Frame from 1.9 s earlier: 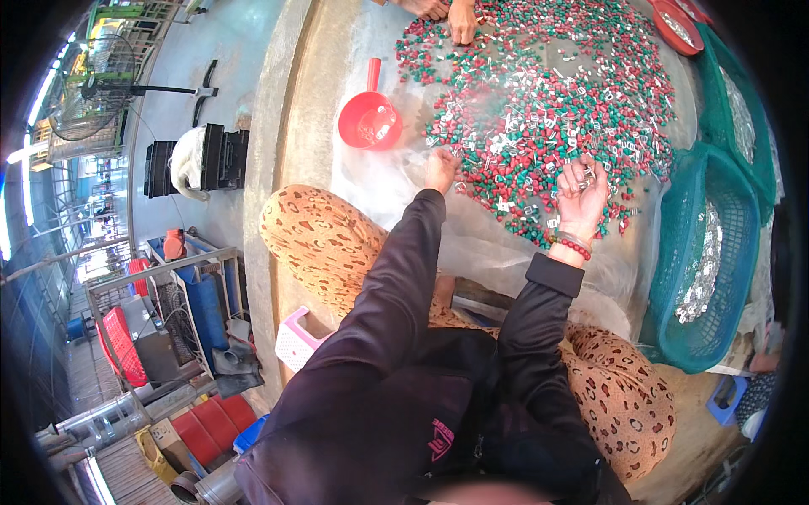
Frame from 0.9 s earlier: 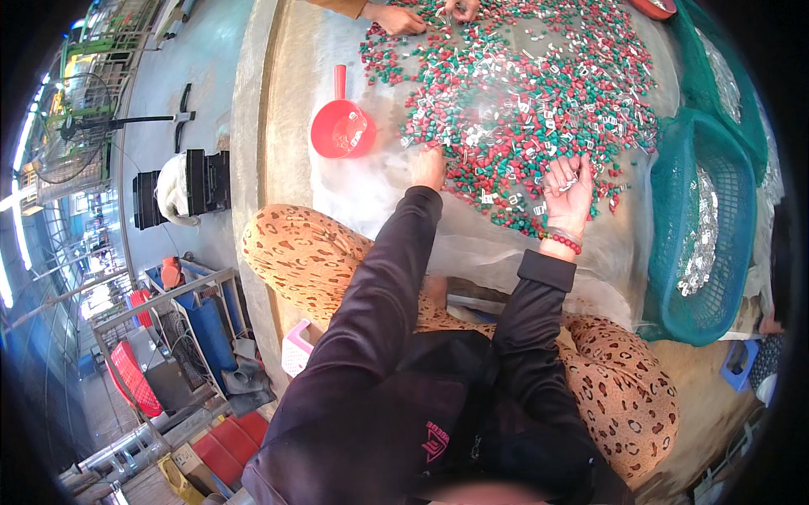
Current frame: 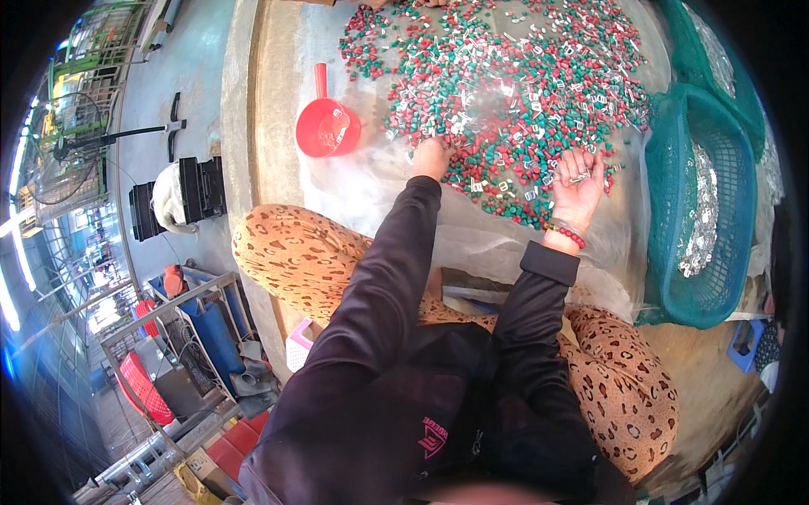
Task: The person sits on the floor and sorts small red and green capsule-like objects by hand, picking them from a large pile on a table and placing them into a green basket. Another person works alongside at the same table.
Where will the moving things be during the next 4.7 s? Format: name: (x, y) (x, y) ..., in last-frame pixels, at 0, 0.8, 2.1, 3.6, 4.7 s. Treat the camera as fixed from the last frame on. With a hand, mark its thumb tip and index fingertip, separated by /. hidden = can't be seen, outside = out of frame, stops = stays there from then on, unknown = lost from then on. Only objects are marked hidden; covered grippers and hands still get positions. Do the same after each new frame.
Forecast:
handful of small silver metal pieces: (579, 178) (581, 171) (576, 169) (557, 173) (562, 174)
left hand: (454, 149)/(443, 148) (434, 132)/(443, 134) (461, 181)/(457, 176) (458, 193)/(450, 184) (480, 179)/(481, 175)
right hand: (600, 152)/(590, 167) (602, 147)/(591, 163) (598, 145)/(585, 161) (576, 147)/(565, 156) (580, 149)/(570, 160)

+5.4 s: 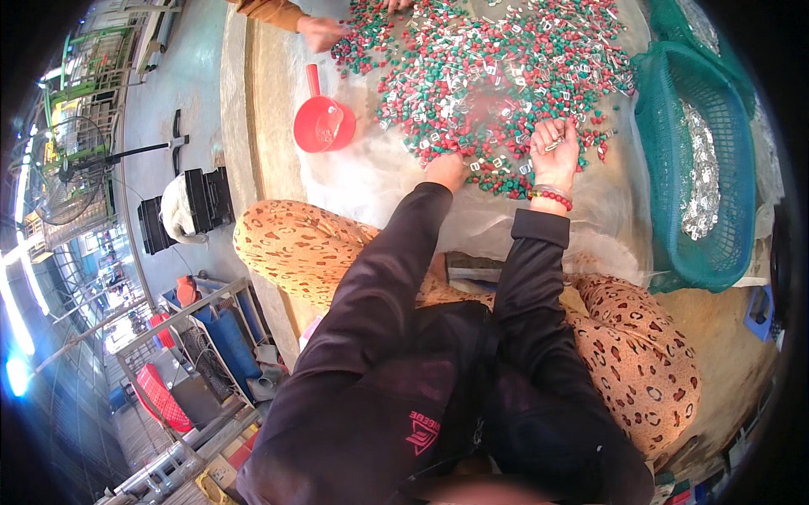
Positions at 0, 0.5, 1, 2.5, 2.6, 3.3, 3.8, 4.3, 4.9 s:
handful of small silver metal pieces: (554, 144) (494, 128) (531, 140) (552, 149) (547, 147) hidden hidden hidden (550, 148)
left hand: (466, 169)/(459, 161) (480, 124)/(477, 112) (410, 135)/(397, 132) (403, 117)/(395, 117) (406, 108)/(403, 111) (449, 92)/(446, 88) (372, 124)/(367, 128) (419, 123)/(412, 125) (432, 130)/(425, 134)
right hand: (570, 118)/(561, 129) (509, 102)/(481, 101) (540, 104)/(534, 126) (569, 114)/(562, 135) (562, 112)/(555, 132) (543, 118)/(533, 135) (580, 129)/(573, 150) (558, 114)/(552, 136) (570, 121)/(561, 141)

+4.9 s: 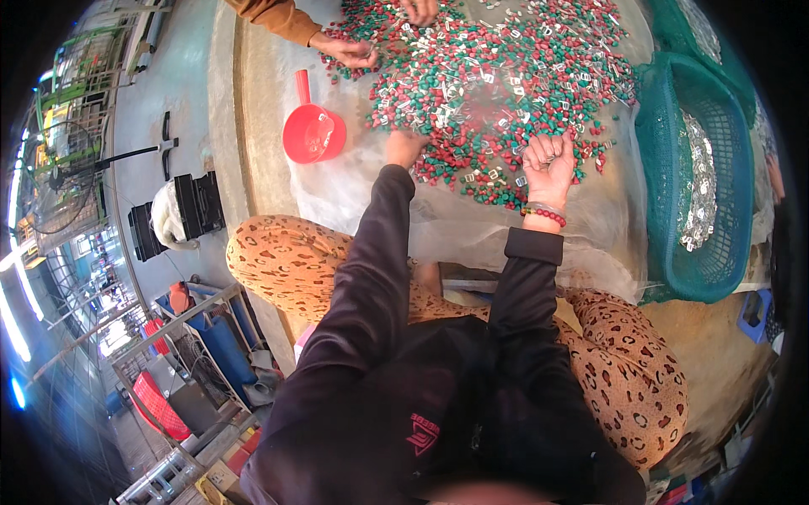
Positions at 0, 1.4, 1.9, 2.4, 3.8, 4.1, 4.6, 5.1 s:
handful of small silver metal pieces: (547, 160) (502, 136) (523, 155) (543, 146) (538, 143) hidden hidden hidden
left hand: (426, 137)/(419, 142) (488, 141)/(483, 139) (462, 111)/(465, 101) (428, 147)/(429, 140) (542, 149)/(539, 133) (501, 105)/(495, 101) (415, 128)/(410, 135) (449, 143)/(442, 134)
right hand: (568, 132)/(559, 154) (519, 113)/(490, 110) (536, 122)/(527, 135) (584, 140)/(547, 105) (560, 131)/(540, 116) (607, 104)/(600, 110) (728, 99)/(729, 97) (560, 123)/(550, 117)

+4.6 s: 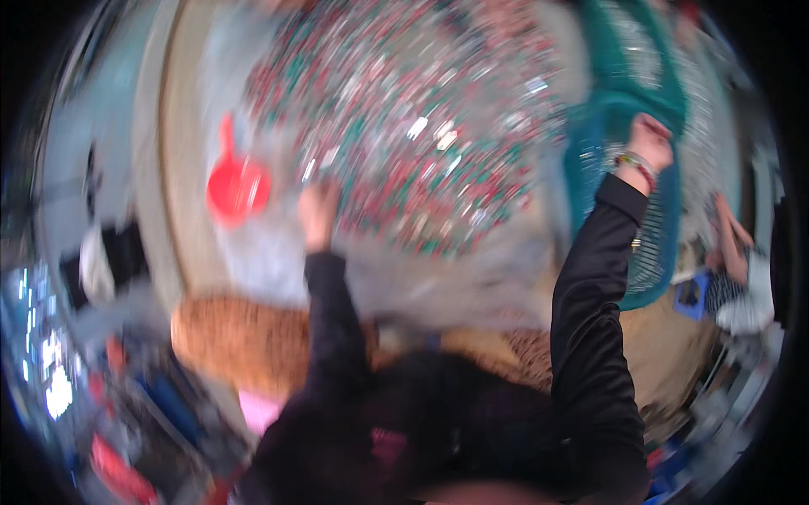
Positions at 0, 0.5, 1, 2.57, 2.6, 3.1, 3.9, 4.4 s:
left hand: (341, 183)/(335, 189) (373, 192)/(366, 184) (377, 188)/(368, 177) (364, 175)/(358, 183) (369, 176)/(360, 180) (363, 181)/(347, 186) (367, 190)/(371, 176) (395, 183)/(398, 171)
right hand: (663, 133)/(664, 131) (488, 177)/(478, 171) (463, 186)/(453, 182) (484, 191)/(474, 186) (484, 191)/(475, 186) (481, 190)/(472, 185) (437, 187)/(425, 174) (450, 178)/(435, 188)

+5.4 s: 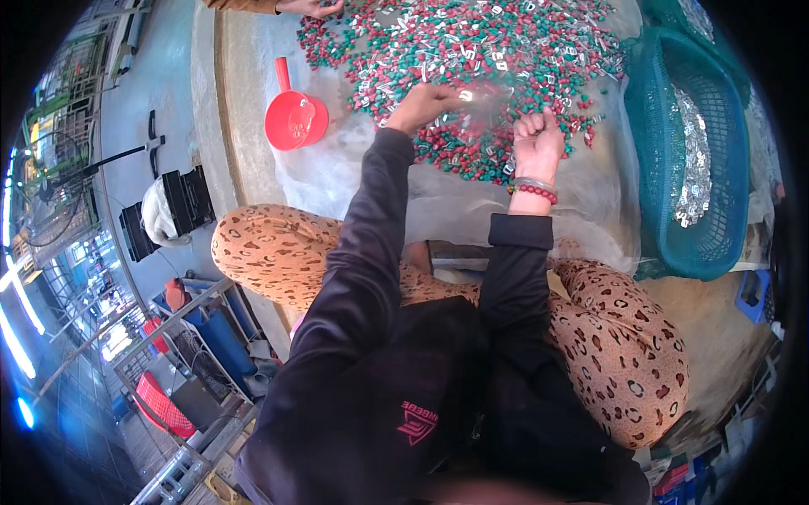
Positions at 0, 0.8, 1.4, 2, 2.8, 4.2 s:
left hand: (458, 103)/(458, 100) (452, 121)/(446, 118) (451, 124)/(447, 118) (454, 116)/(445, 117) (482, 105)/(478, 103) (419, 113)/(415, 110)
right hand: (549, 111)/(543, 111) (543, 107)/(536, 104) (548, 114)/(542, 110) (549, 114)/(545, 114) (564, 123)/(559, 121) (544, 112)/(542, 119)

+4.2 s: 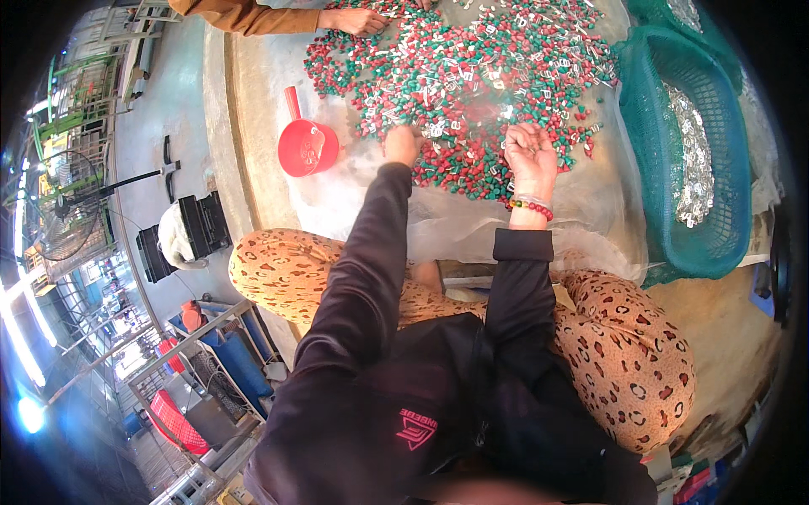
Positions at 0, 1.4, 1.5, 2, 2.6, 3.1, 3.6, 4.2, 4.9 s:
small bunch of silver metal pieces: (526, 146) (532, 151) (533, 151) (529, 148) (532, 149) (534, 150) (531, 150) (538, 158) hidden
left hand: (423, 137)/(420, 133) (433, 134)/(427, 135) (435, 129)/(429, 132) (426, 134)/(429, 130) (438, 137)/(433, 140) (427, 126)/(429, 122) (445, 140)/(446, 143) (447, 120)/(438, 121) (444, 129)/(441, 137)

